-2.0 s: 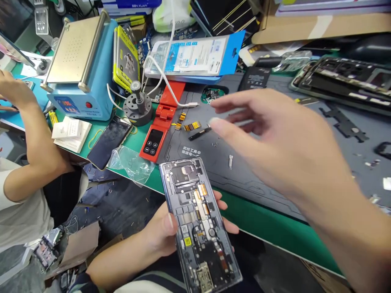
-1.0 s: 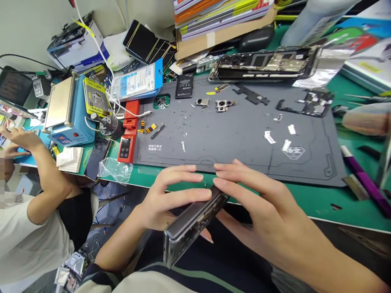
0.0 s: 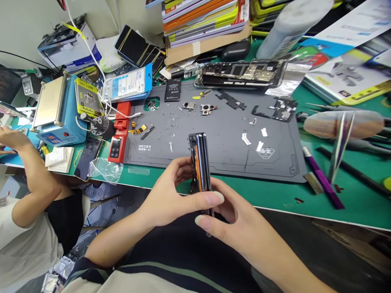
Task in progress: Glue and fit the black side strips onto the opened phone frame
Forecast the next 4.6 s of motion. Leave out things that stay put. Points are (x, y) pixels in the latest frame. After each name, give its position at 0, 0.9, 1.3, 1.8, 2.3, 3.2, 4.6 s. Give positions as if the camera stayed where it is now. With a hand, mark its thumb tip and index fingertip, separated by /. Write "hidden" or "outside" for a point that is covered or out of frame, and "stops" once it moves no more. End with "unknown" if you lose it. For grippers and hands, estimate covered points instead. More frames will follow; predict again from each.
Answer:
opened foldable phone frame: (200, 173) (241, 184) (272, 184) (261, 190) (275, 185) (290, 163) (200, 188)
left hand: (232, 203)/(201, 165) (179, 164)/(194, 167) (172, 164)/(186, 166) (203, 153)/(198, 168) (168, 152)/(172, 161) (141, 160)/(141, 154) (195, 237)/(170, 161)
right hand: (193, 217)/(191, 178) (320, 191)/(202, 194) (382, 212)/(224, 202) (358, 215)/(219, 212) (388, 218)/(220, 201) outside/(237, 167) (224, 191)/(203, 161)

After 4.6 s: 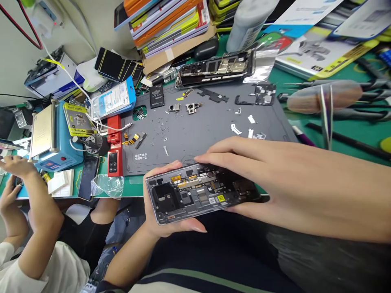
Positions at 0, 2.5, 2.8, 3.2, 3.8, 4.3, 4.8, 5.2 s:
opened foldable phone frame: (200, 192) (196, 180) (196, 177) (194, 176) (185, 169) (191, 172) (194, 178) (194, 177)
left hand: (205, 246)/(166, 170) (167, 180)/(222, 166) (165, 175)/(218, 165) (163, 171)/(219, 162) (159, 168)/(205, 162) (175, 181)/(208, 170) (192, 188)/(206, 169) (196, 188)/(204, 169)
right hand: (226, 190)/(197, 163) (216, 188)/(214, 151) (213, 193)/(210, 154) (210, 185)/(205, 154) (206, 174)/(202, 150) (197, 135)/(194, 132) (200, 142)/(195, 140) (202, 140)/(197, 142)

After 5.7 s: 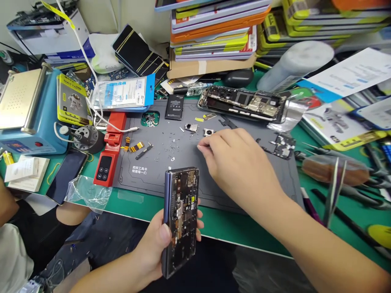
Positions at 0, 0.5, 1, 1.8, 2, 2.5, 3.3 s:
opened foldable phone frame: (181, 220) (174, 217) (184, 220) (188, 225) (190, 226) (195, 230) (201, 232)
left hand: (165, 227)/(194, 206) (152, 215)/(192, 202) (155, 207)/(203, 212) (159, 207)/(210, 216) (160, 208)/(212, 217) (163, 210)/(219, 221) (174, 214)/(226, 220)
right hand: (202, 146)/(200, 149) (211, 161)/(206, 156) (213, 188)/(202, 175) (219, 190)/(204, 177) (219, 187)/(205, 177) (222, 180)/(215, 185) (216, 185)/(216, 182)

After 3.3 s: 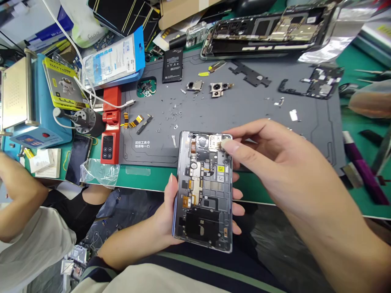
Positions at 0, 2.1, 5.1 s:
opened foldable phone frame: (203, 190) (215, 171) (218, 187)
left hand: (173, 176)/(233, 177) (204, 149)/(253, 159) (188, 163)/(259, 171)
right hand: (219, 142)/(221, 140) (256, 192)/(278, 157) (254, 265)/(237, 212)

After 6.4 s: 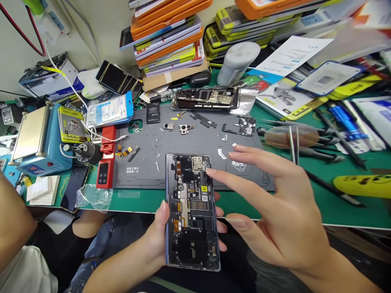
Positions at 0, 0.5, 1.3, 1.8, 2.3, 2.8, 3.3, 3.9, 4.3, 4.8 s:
opened foldable phone frame: (191, 212) (191, 209) (207, 192) (205, 195) (204, 197) (204, 199) (196, 191) (195, 184) (206, 192) (203, 194)
left hand: (161, 201)/(212, 198) (186, 220)/(211, 197) (216, 230)/(196, 179) (217, 234)/(193, 182) (214, 231)/(191, 182) (212, 233)/(190, 182) (200, 219)/(180, 178) (196, 210)/(178, 173) (211, 230)/(187, 177) (206, 228)/(187, 179)
right hand: (226, 208)/(212, 175) (225, 206)/(224, 167) (207, 211)/(213, 157) (215, 210)/(209, 160) (217, 205)/(208, 164) (221, 205)/(209, 168) (204, 197)/(198, 159) (205, 195)/(212, 151) (215, 216)/(204, 154) (208, 226)/(200, 156)

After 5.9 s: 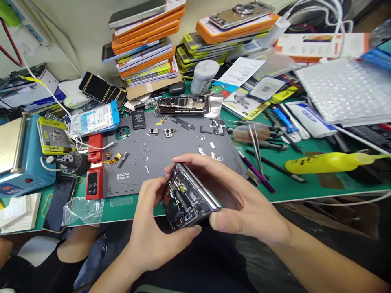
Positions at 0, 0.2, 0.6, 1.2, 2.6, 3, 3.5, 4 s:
opened foldable phone frame: (188, 197) (187, 198) (183, 195) (172, 176) (198, 237) (176, 242) (170, 216) (175, 198)
left hand: (195, 225)/(169, 179) (197, 228)/(170, 180) (199, 222)/(172, 178) (167, 153)/(173, 163) outside/(202, 209) outside/(174, 204) (184, 261)/(160, 186) (183, 242)/(162, 175)
right hand: (205, 224)/(177, 163) (201, 230)/(172, 164) (185, 188)/(166, 160) (215, 195)/(187, 163) outside/(200, 224) (197, 274)/(195, 230) (187, 231)/(182, 195) (187, 206)/(186, 179)

